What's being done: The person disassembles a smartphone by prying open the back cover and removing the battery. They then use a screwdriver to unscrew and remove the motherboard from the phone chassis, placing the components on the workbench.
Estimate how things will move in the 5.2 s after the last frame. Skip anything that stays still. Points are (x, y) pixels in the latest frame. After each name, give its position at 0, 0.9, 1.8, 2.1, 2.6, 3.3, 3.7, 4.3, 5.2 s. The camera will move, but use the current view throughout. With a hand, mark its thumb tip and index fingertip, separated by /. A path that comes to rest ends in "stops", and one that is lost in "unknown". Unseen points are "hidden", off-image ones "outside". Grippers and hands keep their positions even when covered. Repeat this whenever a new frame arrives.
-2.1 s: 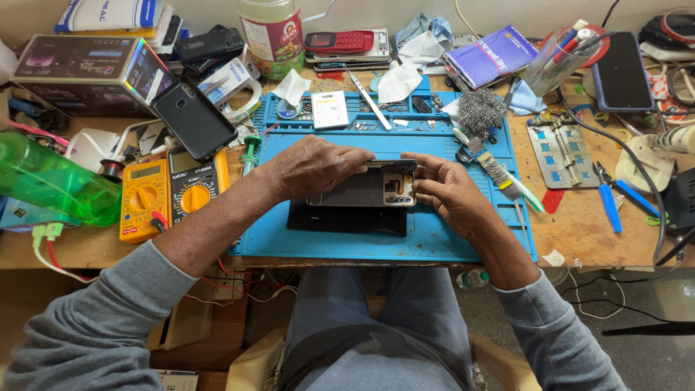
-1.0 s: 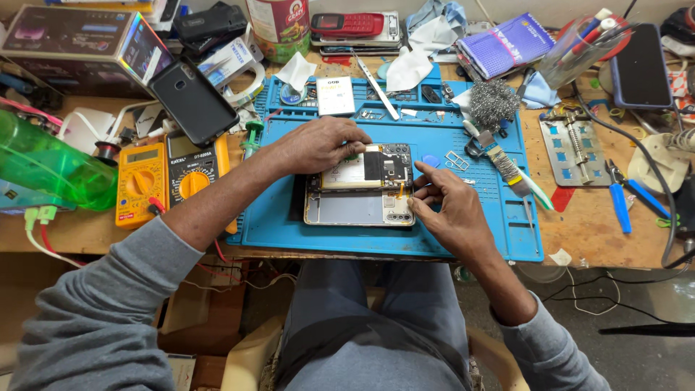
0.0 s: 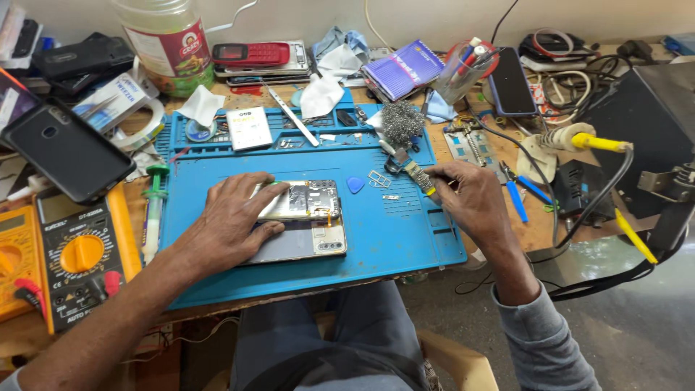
smartphone chassis with battery: (291, 201) (301, 207) (291, 208) (289, 209) (291, 213) (290, 212) (288, 214) (241, 165) (226, 188)
thin metal pry tool: hidden hidden (459, 201) (472, 207) (382, 246) (349, 265) (384, 267) (359, 264) (395, 177)
green and white toothbrush: (443, 187) (451, 187) (431, 170) stops
left hand: (282, 229)/(286, 185) (293, 241)/(289, 188) (290, 241)/(284, 186) (290, 242)/(283, 188) (290, 247)/(282, 190) (290, 246)/(281, 190) (288, 247)/(278, 189) (249, 201)/(206, 153) (234, 219)/(189, 182)
right hand: (436, 180)/(429, 168) (466, 197)/(466, 183) (461, 212)/(466, 200) (493, 226)/(489, 214) (347, 239)/(346, 230) (334, 253)/(333, 248) (351, 242)/(356, 236) (342, 252)/(337, 240) (375, 179)/(376, 165)

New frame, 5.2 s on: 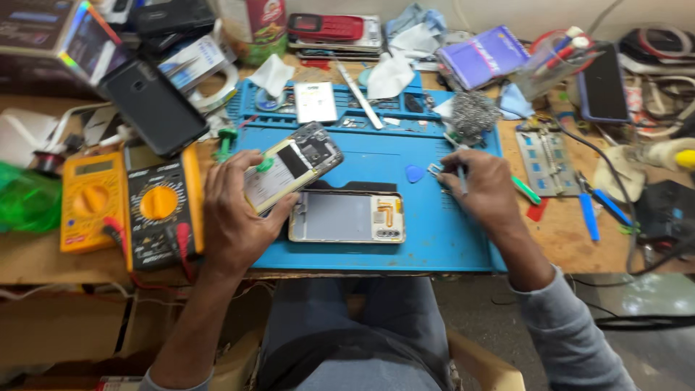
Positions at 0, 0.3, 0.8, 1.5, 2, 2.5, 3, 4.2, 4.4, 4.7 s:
smartphone chassis with battery: (290, 167) (288, 166) (282, 169) (286, 164) (283, 159) (263, 151) (255, 171) (335, 209) (339, 208) (343, 207)
phone back cover: (347, 217) (347, 217) (340, 229) (349, 231) (379, 91) (386, 102) stops
thin metal pry tool: (462, 177) (436, 179) (393, 184) (392, 204) (369, 221) (349, 237) hidden (446, 239) (451, 223) (447, 228)
black foam pad: (353, 187) (353, 187) (353, 187) (353, 187) (353, 187) (353, 187) (330, 217) (333, 225) stops
silver SIM tray: (437, 171) (418, 146) (390, 109) stops
left hand: (293, 199)/(257, 158) (292, 196)/(254, 157) (286, 199)/(240, 162) (288, 194)/(243, 161) (282, 196)/(236, 159) (263, 188)/(211, 155) (261, 204)/(210, 173) (324, 235)/(322, 181) (315, 239)/(317, 175) (316, 239)/(312, 177)
right hand: (439, 177)/(442, 162) (431, 179)/(428, 168) (388, 242)/(384, 193) (376, 267)/(387, 197) (392, 119)/(405, 73) (332, 217)/(326, 206) (345, 185)/(347, 188) (437, 214)/(433, 195) (449, 217)/(445, 194) (456, 209)/(454, 182)

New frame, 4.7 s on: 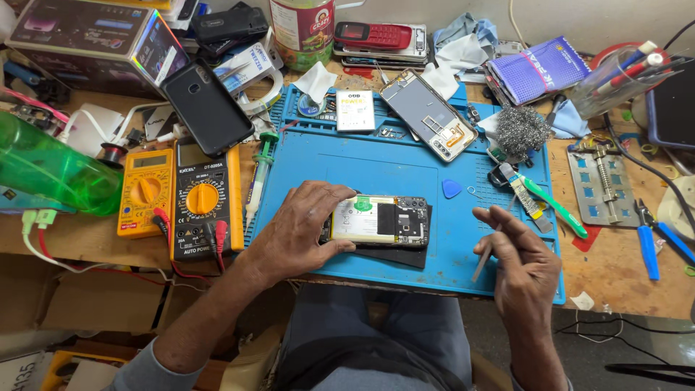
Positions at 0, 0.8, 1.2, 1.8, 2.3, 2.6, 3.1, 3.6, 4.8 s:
smartphone chassis with battery: (377, 220) (379, 218) (367, 222) (383, 213) (394, 224) stops
thin metal pry tool: (485, 255) (440, 265) (455, 269) (446, 219) (442, 220) (626, 234) outside hidden (564, 204)
left hand: (349, 251)/(351, 190) (339, 239)/(355, 170) (352, 241)/(360, 200) (390, 225)/(394, 214) (337, 261)/(333, 200) (356, 238)/(359, 178) (354, 245)/(355, 185) (358, 247)/(355, 184) (234, 303)/(195, 231)
right hand: (497, 236)/(496, 207) (413, 269)/(432, 242) (430, 267)/(445, 243) (420, 228)/(435, 184) (427, 216)/(431, 186) (585, 214)/(571, 223) (650, 184)/(658, 178) (611, 177)/(622, 163) (661, 249)/(660, 214)

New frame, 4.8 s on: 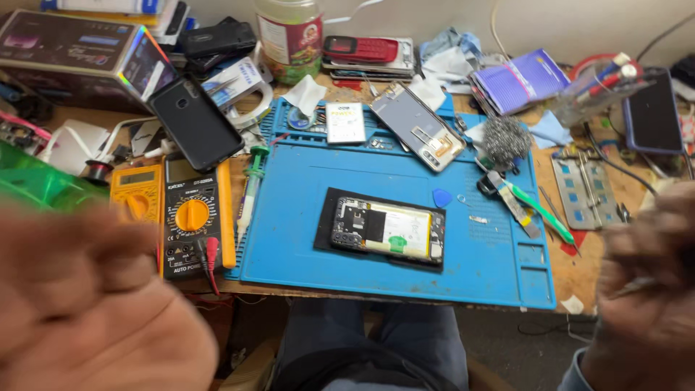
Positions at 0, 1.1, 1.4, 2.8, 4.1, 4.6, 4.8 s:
smartphone chassis with battery: (388, 230) (388, 230) (388, 230) (389, 226) (388, 216) stops
black precision screwdriver: hidden hidden (518, 250) (381, 194) hidden hidden hidden
left hand: (242, 308)/(202, 234) (345, 232)/(274, 50) (350, 253)/(355, 183) (355, 216)/(365, 163) unknown
right hand: (650, 250)/(648, 217) (678, 248)/(615, 257) (569, 214)/(514, 236) (372, 208)/(366, 165) unknown

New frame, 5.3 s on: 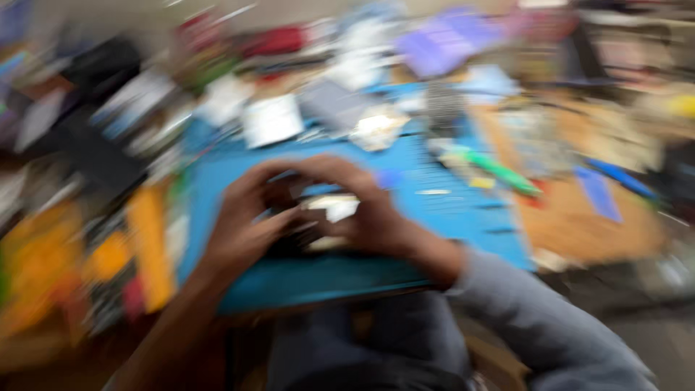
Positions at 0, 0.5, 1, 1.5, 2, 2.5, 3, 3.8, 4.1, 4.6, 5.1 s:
phone back cover: (350, 114) (350, 114) (350, 114) (353, 118) (351, 117) (322, 142) stops
black precision screwdriver: hidden (302, 178) (389, 94) (408, 76) (403, 76) (357, 120) (297, 188) (300, 180) (301, 178) (301, 176) (289, 173)
left hand: (299, 214)/(296, 179) (272, 200)/(278, 191) (325, 141)/(324, 129) (355, 128)/(353, 124) (329, 127)/(332, 136) (306, 145)/(313, 137) (291, 208)/(286, 186) (294, 202)/(289, 184) (293, 201)/(291, 183) (293, 199)/(291, 176) (287, 195)/(286, 162)
right hand: (302, 220)/(293, 168) (306, 194)/(301, 124) (384, 103)/(434, 38) (392, 92)/(438, 30) (394, 86)/(442, 24) (356, 125)/(376, 60) (300, 202)/(286, 155) (302, 193)/(295, 146) (299, 193)/(295, 146) (290, 196)/(295, 146) (287, 191)/(275, 142)

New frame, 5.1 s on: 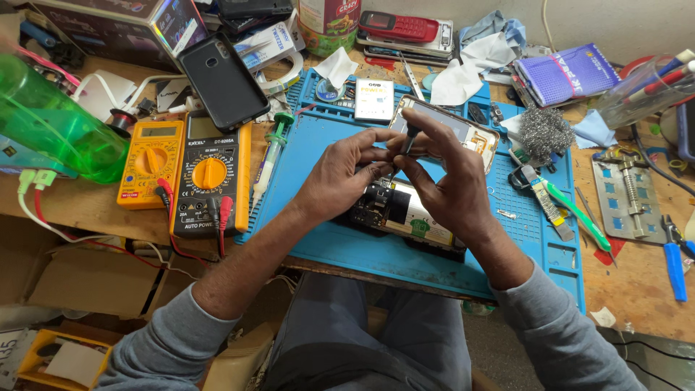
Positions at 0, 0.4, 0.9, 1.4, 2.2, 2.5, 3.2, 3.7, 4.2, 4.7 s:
black precision screwdriver: (406, 147) (398, 148) (410, 149) (411, 150) (413, 148) (417, 148) (436, 135) (425, 149) (421, 151) (437, 134)
left hand: (389, 168)/(401, 138) (398, 168)/(411, 128) (400, 172)/(411, 132) (396, 166)/(408, 123) (389, 158)/(399, 144) (387, 173)/(390, 165) (378, 177)/(380, 171) (378, 183)/(382, 182) (376, 233)/(378, 177) (377, 240)/(378, 177)
right hand: (394, 164)/(409, 114) (397, 158)/(399, 116) (398, 165)/(408, 118) (403, 167)/(408, 119) (409, 163)/(421, 100) (425, 146)/(448, 85) (446, 128)/(467, 82) (430, 143)/(435, 108) (424, 149)/(427, 113) (431, 143)/(452, 89)

